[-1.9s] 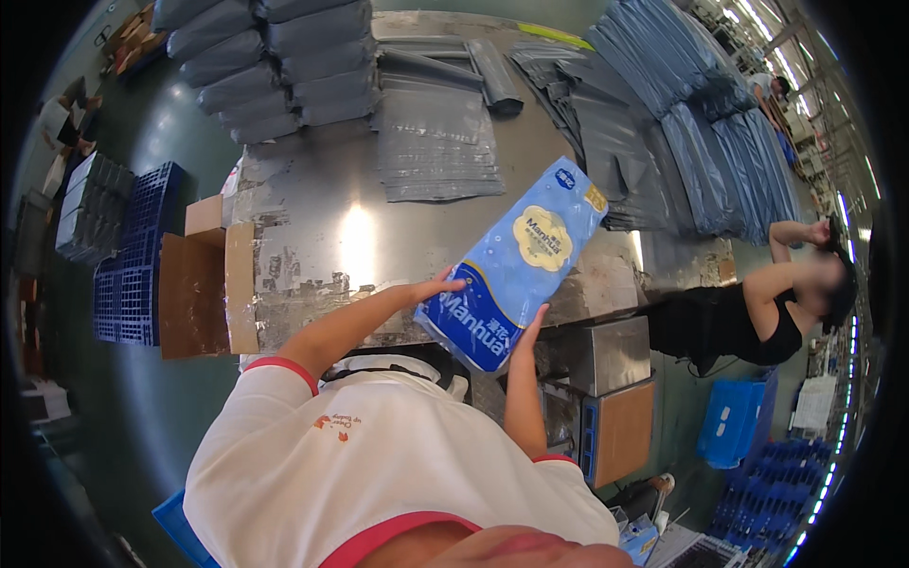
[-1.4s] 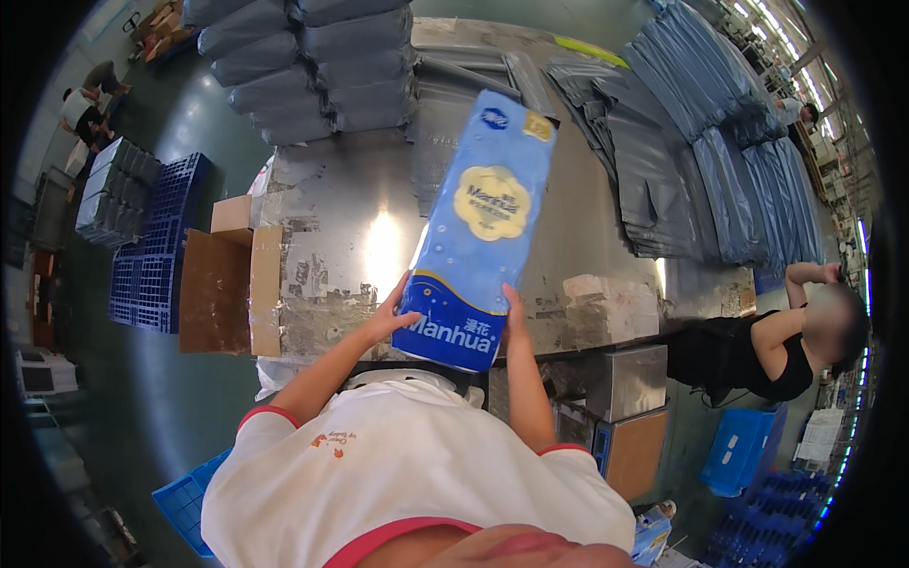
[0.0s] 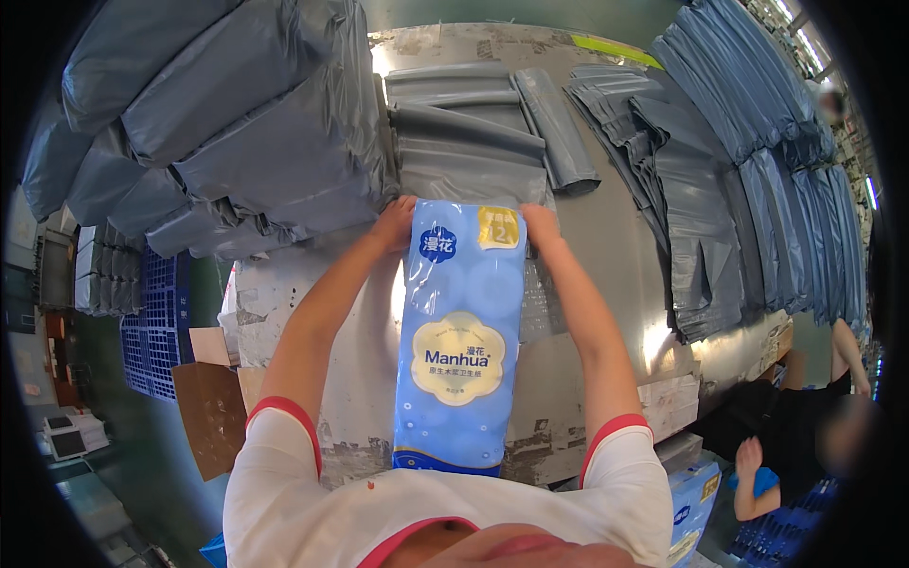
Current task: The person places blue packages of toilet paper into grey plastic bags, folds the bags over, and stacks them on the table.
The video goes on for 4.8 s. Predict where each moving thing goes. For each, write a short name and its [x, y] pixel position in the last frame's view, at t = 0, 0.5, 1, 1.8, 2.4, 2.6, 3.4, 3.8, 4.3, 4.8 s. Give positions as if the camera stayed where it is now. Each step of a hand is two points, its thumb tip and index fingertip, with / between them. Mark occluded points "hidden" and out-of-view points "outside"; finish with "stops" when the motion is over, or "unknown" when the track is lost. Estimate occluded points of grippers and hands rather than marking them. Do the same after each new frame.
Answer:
grey plastic mailing bag: [466, 159] [465, 189] [463, 239] [451, 340] [457, 336] [449, 349] [450, 353] [456, 319] [449, 374] hidden
left hand: [420, 223]/[420, 212] [403, 233]/[398, 226] [404, 337]/[402, 333] [416, 431]/[416, 431] [340, 464]/[348, 463] [228, 454]/[216, 453] [384, 433]/[387, 425] [406, 389]/[408, 383] [400, 443]/[395, 392] unknown
right hand: [522, 217]/[523, 214] [525, 255]/[527, 251] [516, 351]/[519, 349] [481, 438]/[482, 445] [514, 439]/[507, 440] [513, 449]/[509, 447] [516, 446]/[517, 438] [514, 394]/[509, 388] [525, 439]/[515, 411] unknown

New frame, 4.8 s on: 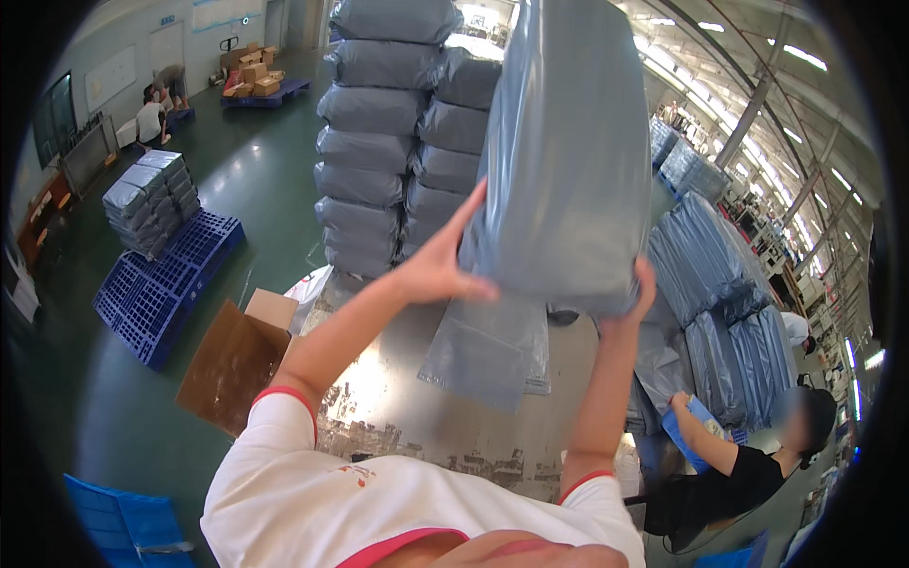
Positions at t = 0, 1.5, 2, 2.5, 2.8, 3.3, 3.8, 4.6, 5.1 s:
grey plastic mailing bag: [565, 156] [505, 48] stops
left hand: [498, 292]/[487, 189] [379, 430]/[383, 447] [379, 424]/[385, 445] [378, 431]/[384, 448] stops
right hand: [645, 265]/[625, 244] [469, 453]/[460, 460] [581, 524]/[588, 519] [520, 485]/[521, 491] stops

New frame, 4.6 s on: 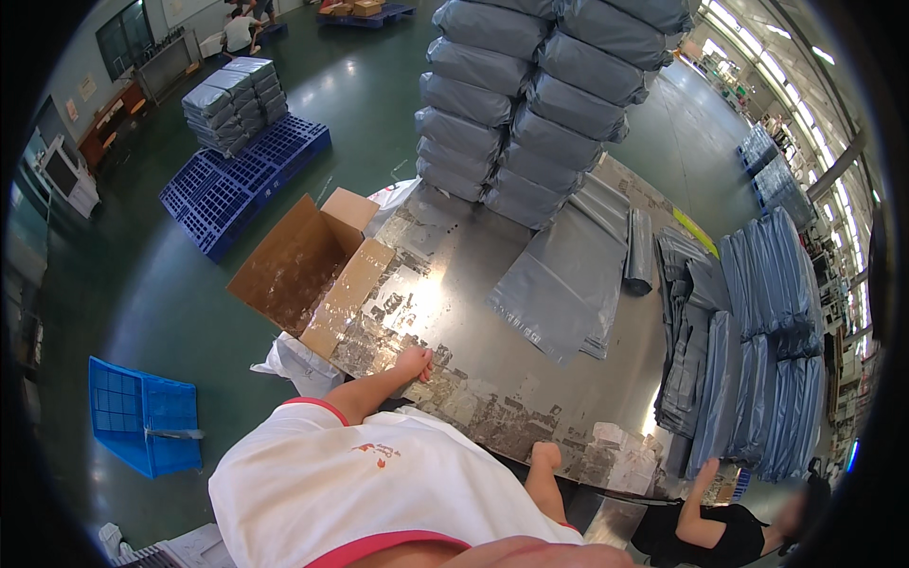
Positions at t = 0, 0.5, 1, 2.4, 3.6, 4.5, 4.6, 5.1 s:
blue Manhua toilet paper pack: hidden hidden hidden outside outside [637, 416] [627, 409] [606, 395]
left hand: [431, 351]/[429, 368] [431, 351]/[429, 369] [431, 352]/[429, 368] [423, 343]/[418, 359] [425, 346]/[421, 362] [418, 354]/[418, 362] [428, 359]/[427, 365] [519, 384]/[523, 387]
right hand: [540, 447]/[541, 453] [542, 446]/[542, 454] [542, 446]/[542, 455] [533, 457]/[530, 460] [608, 566]/[604, 562] [678, 347]/[678, 342] [669, 395]/[675, 396] [583, 452]/[569, 444]

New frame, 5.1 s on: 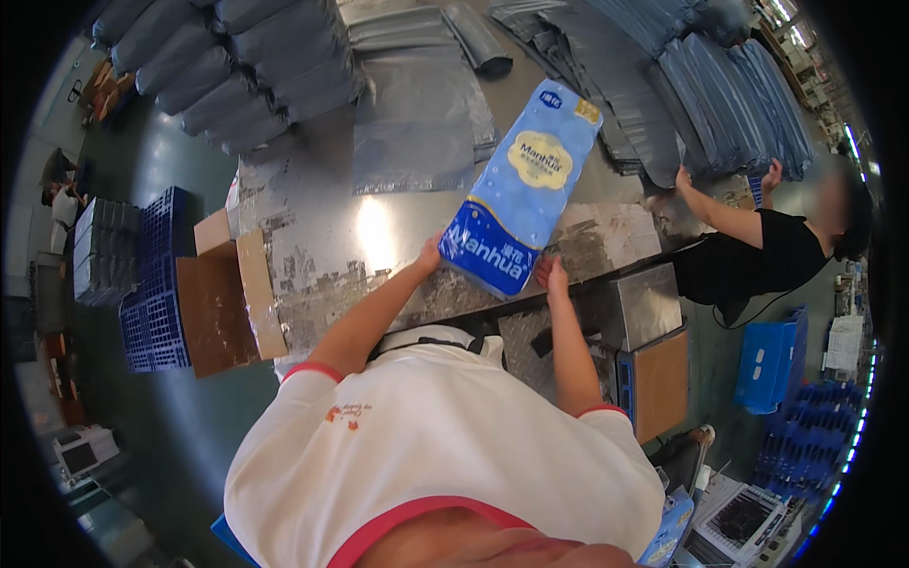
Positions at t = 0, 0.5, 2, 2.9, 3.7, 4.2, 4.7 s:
blue Manhua toilet paper pack: [525, 185] [505, 190] [418, 270] [418, 270] hidden hidden hidden
grey plastic mailing bag: [412, 121] [412, 121] [396, 102] [395, 130] [400, 216] [404, 164] [399, 170]
left hand: [442, 237]/[451, 235] [448, 242]/[432, 225] [372, 168]/[374, 154] [362, 177]/[359, 173] [402, 329]/[405, 326] [370, 286]/[375, 294] [222, 339]/[216, 345]
right hand: [556, 249]/[540, 250] [541, 212]/[522, 210] [459, 152]/[463, 153] [458, 170]/[459, 171] [454, 329]/[451, 322] [473, 258]/[468, 269] [477, 260]/[475, 268]

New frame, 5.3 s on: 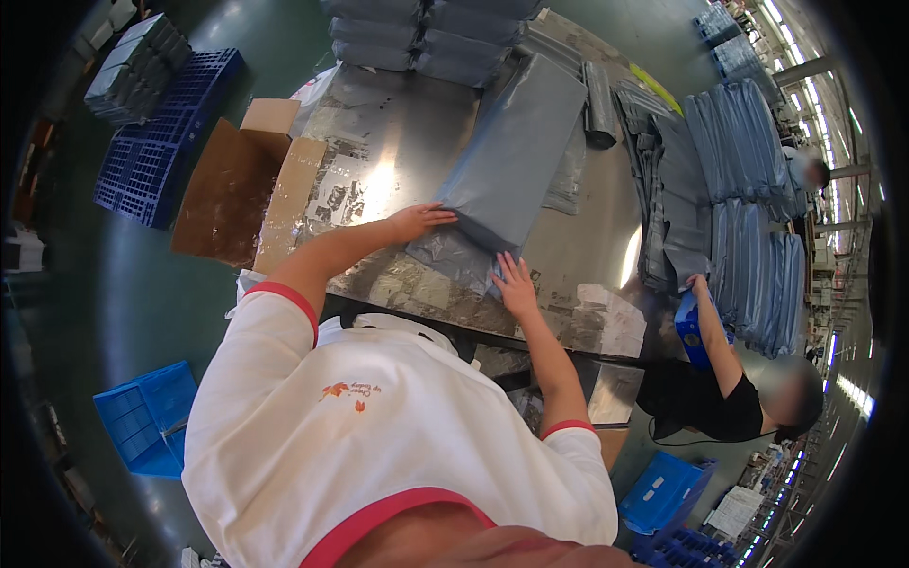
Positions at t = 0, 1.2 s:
left hand: [422, 228]/[442, 226] [461, 188]/[463, 199]
right hand: [508, 286]/[495, 272] [536, 232]/[518, 229]

